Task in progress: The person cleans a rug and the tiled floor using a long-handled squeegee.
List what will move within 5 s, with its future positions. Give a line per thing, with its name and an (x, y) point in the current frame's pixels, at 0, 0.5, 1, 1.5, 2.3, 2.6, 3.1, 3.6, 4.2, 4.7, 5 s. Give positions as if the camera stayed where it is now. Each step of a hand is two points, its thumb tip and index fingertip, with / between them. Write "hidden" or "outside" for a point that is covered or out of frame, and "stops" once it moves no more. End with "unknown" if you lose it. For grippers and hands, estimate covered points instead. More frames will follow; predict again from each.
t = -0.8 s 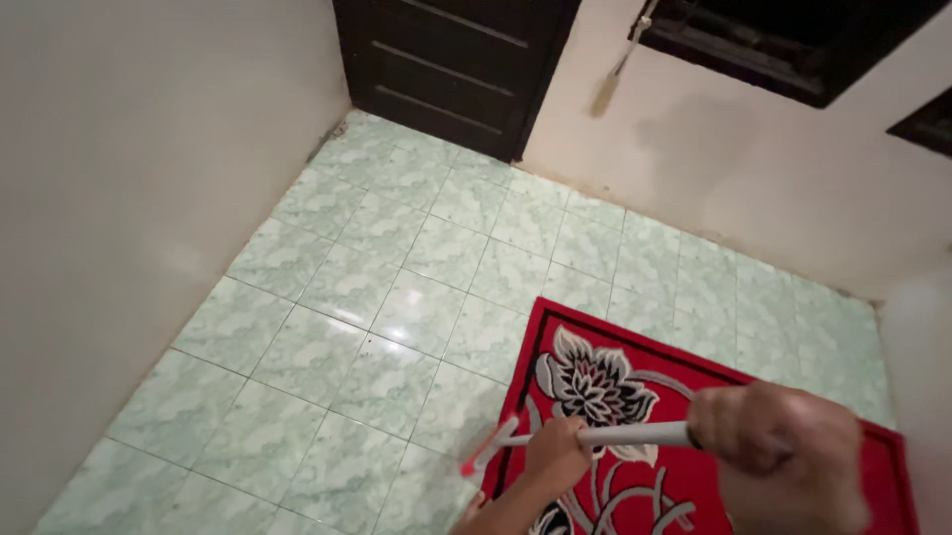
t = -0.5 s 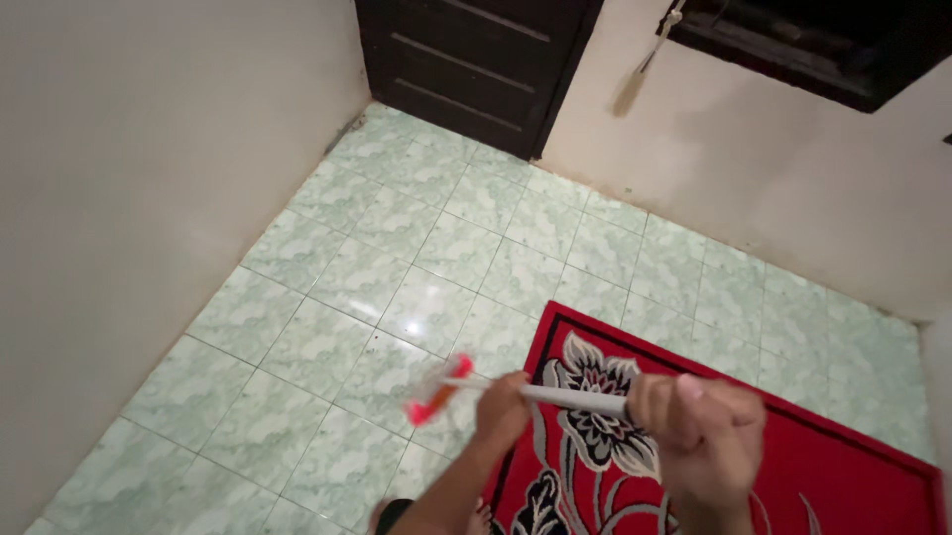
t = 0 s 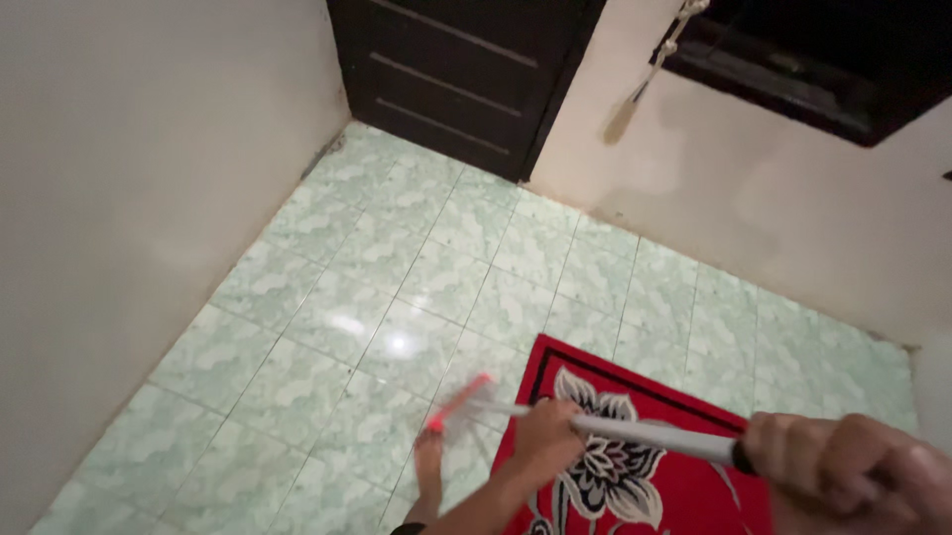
long-handled squeegee broom with red head: (595, 425) (497, 289) (554, 209) (422, 154) (275, 198) (260, 205) (237, 210) (224, 134) (167, 40) (154, 64) (153, 92)
left hand: (576, 431)/(579, 427) (489, 315)/(486, 313) (559, 253)/(553, 253) (429, 197)/(421, 196) (306, 231)/(289, 226) (298, 237)/(261, 227) (284, 248)/(271, 250) (272, 201)/(252, 199) (214, 103)/(197, 95) (213, 108)/(204, 101) (203, 129)/(193, 127)
right hand: (904, 450)/(846, 488) (593, 222)/(608, 270) (651, 55)/(664, 105) (500, 0)/(522, 48) (242, 28)/(286, 54) outside/(242, 2) (130, 38)/(181, 45) outside outside outside outside

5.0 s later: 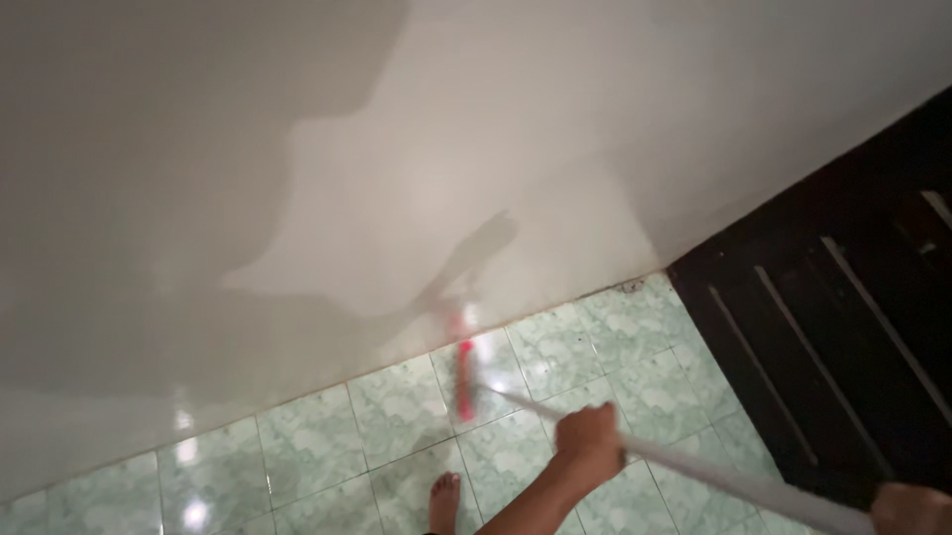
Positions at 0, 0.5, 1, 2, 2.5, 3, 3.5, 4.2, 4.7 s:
long-handled squeegee broom with red head: (637, 447) outside outside outside (832, 407) (930, 468) (877, 405) outside outside
left hand: (619, 453)/(608, 431) (608, 510)/(610, 485) outside outside (744, 399)/(741, 390) (850, 505)/(818, 489) (779, 425)/(774, 425) outside/(947, 520) (895, 394)/(887, 388)
right hand: (882, 451)/(850, 471) outside outside outside outside outside outside outside outside

